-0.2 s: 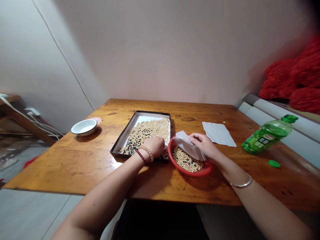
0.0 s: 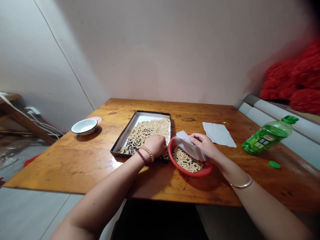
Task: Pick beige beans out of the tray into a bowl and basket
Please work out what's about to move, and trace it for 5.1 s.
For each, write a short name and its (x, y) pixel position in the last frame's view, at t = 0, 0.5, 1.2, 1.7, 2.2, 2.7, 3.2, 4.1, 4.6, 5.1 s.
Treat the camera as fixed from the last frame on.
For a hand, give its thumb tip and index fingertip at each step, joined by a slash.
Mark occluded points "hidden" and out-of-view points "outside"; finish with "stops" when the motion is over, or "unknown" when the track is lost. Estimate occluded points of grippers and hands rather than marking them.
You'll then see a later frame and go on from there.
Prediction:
white wiping cloth: (189, 146) (193, 148) (190, 153) (188, 159) (187, 152) (188, 148) (193, 160) (190, 160) (190, 158) (190, 149)
left hand: (168, 144)/(163, 146) (185, 146)/(181, 146) (175, 140)/(171, 138) (167, 143)/(163, 144) (167, 144)/(163, 148) (168, 134)/(167, 136) (182, 146)/(178, 146) (162, 140)/(159, 142) (165, 144)/(160, 145) (176, 140)/(173, 140)
right hand: (188, 137)/(190, 143) (187, 137)/(187, 143) (183, 148)/(185, 148) (182, 149)/(188, 152) (184, 143)/(184, 149) (186, 139)/(185, 141) (184, 145)/(183, 152) (183, 147)/(181, 149) (183, 145)/(181, 146) (188, 137)/(186, 138)

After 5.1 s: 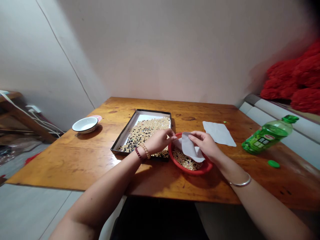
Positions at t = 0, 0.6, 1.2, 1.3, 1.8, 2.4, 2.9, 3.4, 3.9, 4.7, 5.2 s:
white wiping cloth: (190, 148) (194, 157) (192, 148) (193, 148) (182, 157) (184, 153) (199, 132) (185, 149) (187, 146) (187, 145) (185, 149)
left hand: (176, 138)/(173, 139) (185, 146)/(181, 143) (185, 149)/(183, 147) (186, 149)/(184, 146) (180, 143)/(178, 144) (180, 141)/(180, 140) (161, 137)/(165, 136) (163, 139)/(162, 137) (162, 140)/(159, 142) (178, 140)/(176, 140) (176, 144)/(179, 146)
right hand: (188, 136)/(186, 137) (185, 141)/(181, 138) (192, 135)/(189, 135) (193, 136)/(190, 137) (185, 144)/(180, 143) (188, 138)/(186, 140) (208, 124)/(207, 133) (186, 142)/(184, 146) (188, 137)/(187, 140) (188, 136)/(187, 139) (187, 139)/(184, 141)

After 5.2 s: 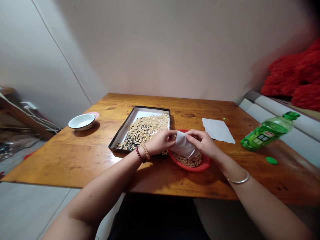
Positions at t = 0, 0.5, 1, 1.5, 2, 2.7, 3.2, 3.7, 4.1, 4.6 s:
left hand: (175, 141)/(177, 143) (176, 139)/(175, 143) (168, 133)/(165, 133) (161, 136)/(157, 138) (166, 132)/(164, 133) (181, 141)/(179, 138) (178, 139)/(174, 136) (160, 138)/(157, 136) (160, 135)/(157, 137) (175, 134)/(174, 134)
right hand: (186, 136)/(183, 138) (183, 144)/(180, 147) (186, 137)/(185, 141) (183, 140)/(187, 144) (186, 135)/(186, 142) (185, 136)/(185, 141) (185, 142)/(183, 142) (184, 139)/(185, 144) (184, 139)/(186, 146) (188, 134)/(187, 143)

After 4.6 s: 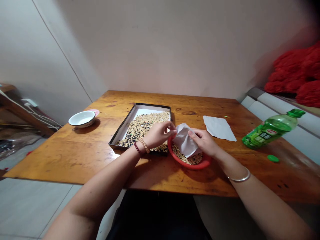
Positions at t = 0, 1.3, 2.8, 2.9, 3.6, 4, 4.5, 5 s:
white wiping cloth: (186, 141) (187, 141) (193, 141) (192, 143) (191, 140) (184, 123) (192, 124) (185, 137)
left hand: (176, 131)/(174, 132) (182, 138)/(181, 138) (183, 132)/(182, 133) (182, 132)/(182, 133) (183, 130)/(181, 132) (171, 119)/(170, 120) (173, 120)/(172, 121) (177, 130)/(175, 131)
right hand: (188, 132)/(187, 140) (190, 129)/(189, 136) (200, 127)/(186, 130) (197, 133)/(186, 130) (194, 133)/(183, 132) (199, 123)/(206, 113) (209, 118)/(216, 106) (191, 130)/(192, 125)

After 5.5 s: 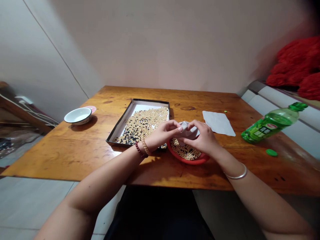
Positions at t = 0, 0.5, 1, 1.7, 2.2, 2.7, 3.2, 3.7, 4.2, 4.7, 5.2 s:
white wiping cloth: (187, 131) (189, 131) (189, 129) (185, 133) (185, 130) (184, 133) (185, 136) stops
left hand: (184, 130)/(182, 131) (190, 137)/(185, 138) (182, 136)/(182, 135) (181, 137)/(181, 136) (185, 137)/(182, 136) (178, 135)/(177, 137) (179, 133)/(176, 135) (171, 129)/(169, 130) (159, 131)/(157, 132) (160, 132)/(156, 134) (159, 134)/(154, 134)
right hand: (180, 139)/(188, 131) (183, 134)/(192, 131) (195, 127)/(193, 127) (183, 141)/(191, 136) (190, 137)/(188, 135) (190, 130)/(190, 125) (184, 133)/(181, 134) (183, 137)/(183, 139) (182, 139)/(184, 143) (183, 137)/(183, 141) (183, 134)/(183, 137)

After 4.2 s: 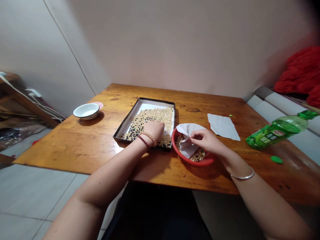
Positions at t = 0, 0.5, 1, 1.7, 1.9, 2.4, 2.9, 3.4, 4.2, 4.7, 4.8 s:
left hand: (164, 130)/(162, 131) (166, 131)/(161, 133) (164, 133)/(159, 133) (181, 134)/(180, 135) (185, 135)/(183, 135) (185, 136)/(181, 135) (161, 126)/(159, 128) (162, 127)/(160, 129) (163, 127)/(161, 130) (164, 127)/(162, 130) (166, 127)/(164, 129)
right hand: (188, 139)/(189, 143) (188, 137)/(188, 141) (189, 134)/(188, 138) (190, 130)/(190, 135) (190, 132)/(188, 137) (187, 140)/(185, 141) (189, 139)/(188, 142) (189, 138)/(189, 143) (188, 133)/(187, 136) stops

